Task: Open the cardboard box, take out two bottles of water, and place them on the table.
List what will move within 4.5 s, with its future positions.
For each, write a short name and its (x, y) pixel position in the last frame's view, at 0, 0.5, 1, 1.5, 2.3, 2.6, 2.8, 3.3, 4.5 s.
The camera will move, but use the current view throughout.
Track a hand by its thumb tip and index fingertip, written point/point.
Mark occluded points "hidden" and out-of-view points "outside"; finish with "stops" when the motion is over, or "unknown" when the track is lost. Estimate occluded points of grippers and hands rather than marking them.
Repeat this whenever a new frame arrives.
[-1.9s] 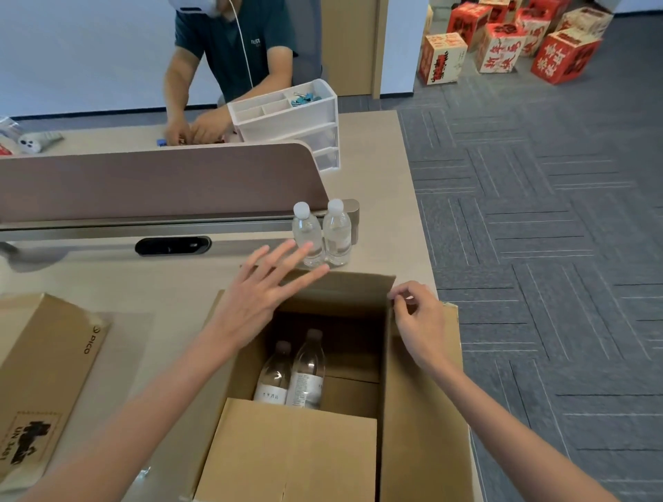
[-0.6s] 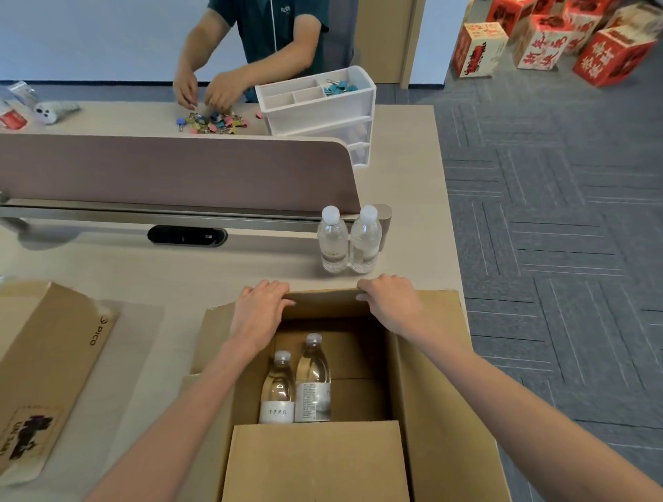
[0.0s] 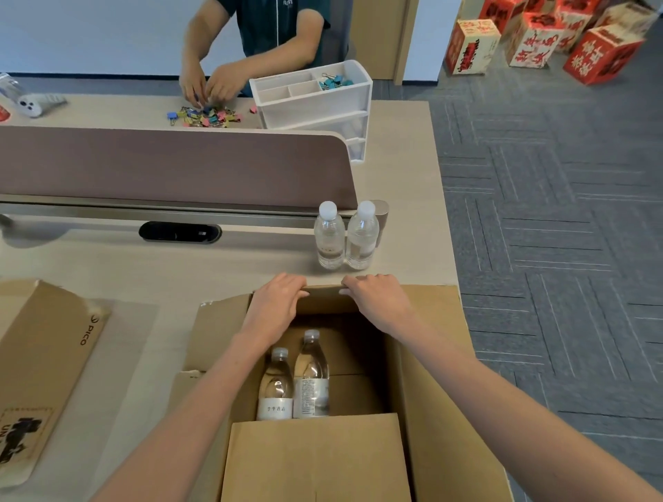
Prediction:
open brown cardboard box: (331, 393) (322, 398) (311, 399) (298, 437) (313, 424) (313, 416) (314, 410) (313, 412) (305, 444)
left hand: (303, 291)/(301, 293) (290, 317)/(294, 283) (278, 402)/(289, 399) (256, 494)/(271, 470) outside outside outside outside outside
right hand: (340, 285)/(350, 284) (369, 326)/(355, 301) (361, 419)/(355, 421) (352, 501)/outside outside outside outside outside outside

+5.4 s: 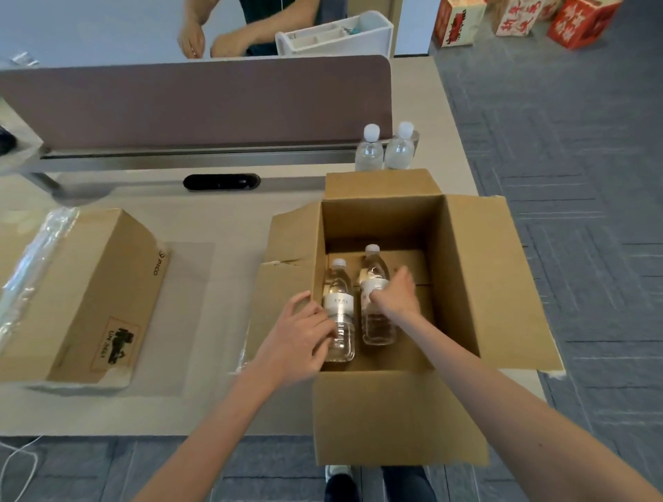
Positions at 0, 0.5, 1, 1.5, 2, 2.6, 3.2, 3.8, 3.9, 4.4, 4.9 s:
clear water bottle with white cap: (339, 311) (342, 311) (342, 309) (346, 308) (353, 254) (319, 152) (286, 150) (282, 170) (281, 171) (291, 166) (306, 162)
clear water bottle with white cap: (376, 296) (396, 295) (410, 296) (407, 285) (414, 215) (381, 129) (330, 139) (329, 156) (330, 156) (336, 151) (336, 151)
left hand: (331, 339)/(334, 335) (355, 298)/(359, 278) (361, 298)/(338, 261) (365, 306)/(344, 265) (376, 253)/(346, 213) (344, 155)/(306, 119) (308, 152)/(273, 130) (303, 170)/(270, 152) (303, 172)/(272, 153) (311, 168)/(283, 147) (323, 167)/(300, 147)
right hand: (371, 294)/(396, 271) (384, 285)/(418, 258) (392, 275)/(422, 264) (390, 265)/(411, 254) (396, 218)/(418, 188) (361, 128)/(391, 100) (316, 147)/(334, 119) (317, 162)/(335, 141) (318, 162)/(335, 141) (342, 167)/(344, 148) (371, 182)/(365, 173)

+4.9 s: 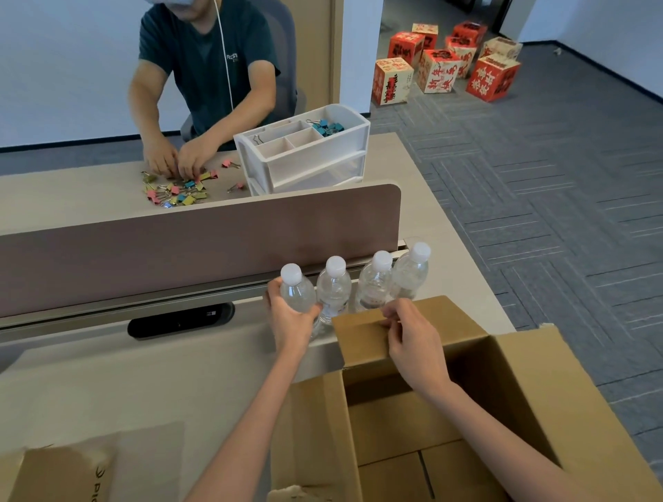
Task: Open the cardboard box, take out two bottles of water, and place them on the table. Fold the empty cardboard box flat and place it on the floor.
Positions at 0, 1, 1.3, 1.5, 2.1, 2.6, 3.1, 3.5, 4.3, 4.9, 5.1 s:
open brown cardboard box: (425, 419) (425, 419) (425, 419) (425, 419) (406, 473) (400, 479) (402, 494) (428, 489) (414, 476) (409, 496) (408, 501)
yellow utility knife: hidden hidden hidden hidden (548, 412) (534, 419) (550, 407) (556, 404) (543, 407) (505, 409) (494, 413)
left hand: (322, 303)/(289, 281) (330, 320)/(317, 311) (432, 353)/(425, 344) (523, 390)/(499, 364) (548, 438)/(542, 381) (548, 443)/(538, 382) (540, 460)/(545, 398) (534, 493)/(535, 440) outside outside outside
right hand: (392, 324)/(384, 317) (452, 344)/(443, 332) (548, 360)/(537, 346) (603, 385)/(591, 369) (593, 439)/(568, 419) (571, 473)/(563, 455) (560, 431)/(550, 418) (555, 422)/(556, 414) (534, 419)/(534, 431) (513, 424)/(514, 423) (503, 426)/(504, 420)

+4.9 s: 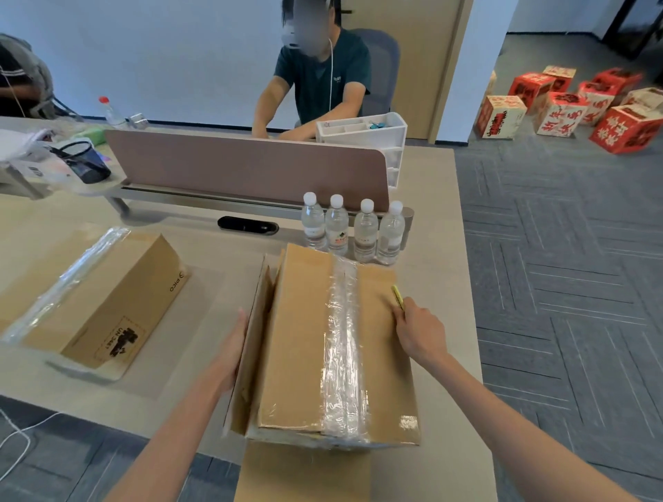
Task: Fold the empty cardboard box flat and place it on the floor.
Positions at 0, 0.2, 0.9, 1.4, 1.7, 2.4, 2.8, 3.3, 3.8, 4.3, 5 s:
open brown cardboard box: (331, 352) (329, 354) (321, 360) (320, 375) stops
yellow utility knife: (399, 298) (391, 298) (362, 298) (345, 282) (329, 279) (322, 273) (315, 271) (309, 268) (312, 280) (321, 273) (319, 277)
left hand: (247, 312)/(276, 334) (260, 309)/(290, 333) (268, 308)/(245, 306) (292, 286)/(286, 259) (300, 279)/(299, 264) (300, 280)/(300, 270) (298, 279)/(300, 269) stops
right hand: (398, 305)/(405, 314) (391, 303)/(400, 310) (364, 297)/(372, 303) (344, 286)/(343, 299) (327, 285)/(324, 288) (327, 276)/(331, 298) (324, 280)/(322, 293) (322, 280)/(317, 285) (325, 291)/(321, 299) (324, 279)/(321, 272) (323, 280)/(323, 273)

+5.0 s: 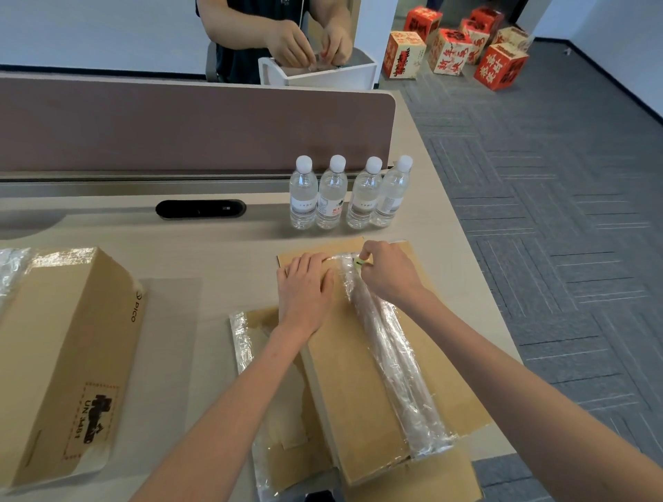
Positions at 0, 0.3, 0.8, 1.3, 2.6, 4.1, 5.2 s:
open brown cardboard box: (373, 362) (371, 363) (369, 365) (377, 370) (390, 408) (394, 408) (394, 402)
yellow utility knife: (364, 262) (368, 273) (390, 319) (423, 389) (450, 458) outside (455, 484)
left hand: (327, 268)/(324, 257) (327, 267)/(326, 257) (328, 266)/(326, 257) (335, 273)/(327, 248) (392, 428)/(394, 375) (399, 460)/(389, 400) (393, 467)/(395, 417)
right hand: (372, 265)/(363, 256) (377, 276)/(368, 271) (402, 321)/(387, 308) (436, 389)/(417, 375) (467, 467)/(448, 440) outside outside

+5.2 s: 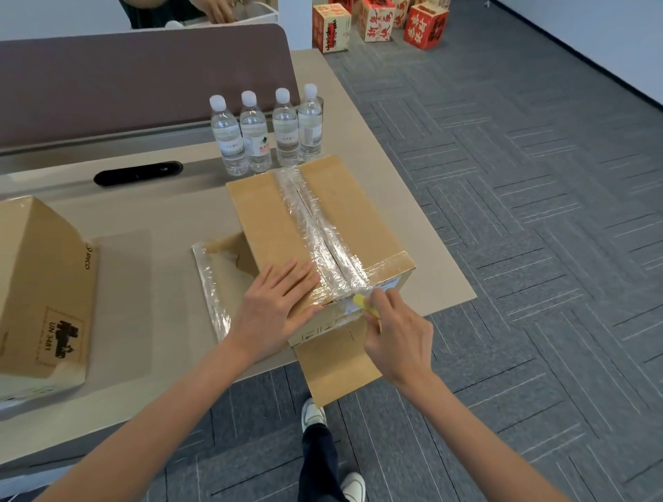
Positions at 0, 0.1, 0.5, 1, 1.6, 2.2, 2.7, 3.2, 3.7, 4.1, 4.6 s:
open brown cardboard box: (311, 259) (310, 257) (312, 256) (311, 258) (303, 252) (288, 249) (283, 245) (286, 245) (307, 243) (317, 233) (311, 222)
yellow utility knife: (365, 304) (366, 305) (383, 306) (379, 304) (373, 302) (350, 311) (371, 306) (353, 222) (308, 163) (286, 151) (282, 157)
left hand: (317, 306)/(315, 273) (317, 306)/(315, 274) (334, 290)/(318, 269) (326, 286)/(331, 260) (326, 273)/(333, 262) (323, 270)/(338, 260) (322, 269)/(337, 258) (313, 214)/(316, 220) (284, 180)/(280, 177) (274, 173)/(260, 171) (268, 175)/(259, 169)
right hand: (372, 318)/(375, 312) (373, 316)/(375, 312) (390, 310)/(384, 318) (388, 304)/(378, 314) (382, 302)/(371, 308) (356, 316)/(340, 323) (377, 317)/(365, 318) (357, 223)/(348, 233) (311, 165)/(311, 175) (290, 154)/(288, 153) (288, 158)/(288, 159)

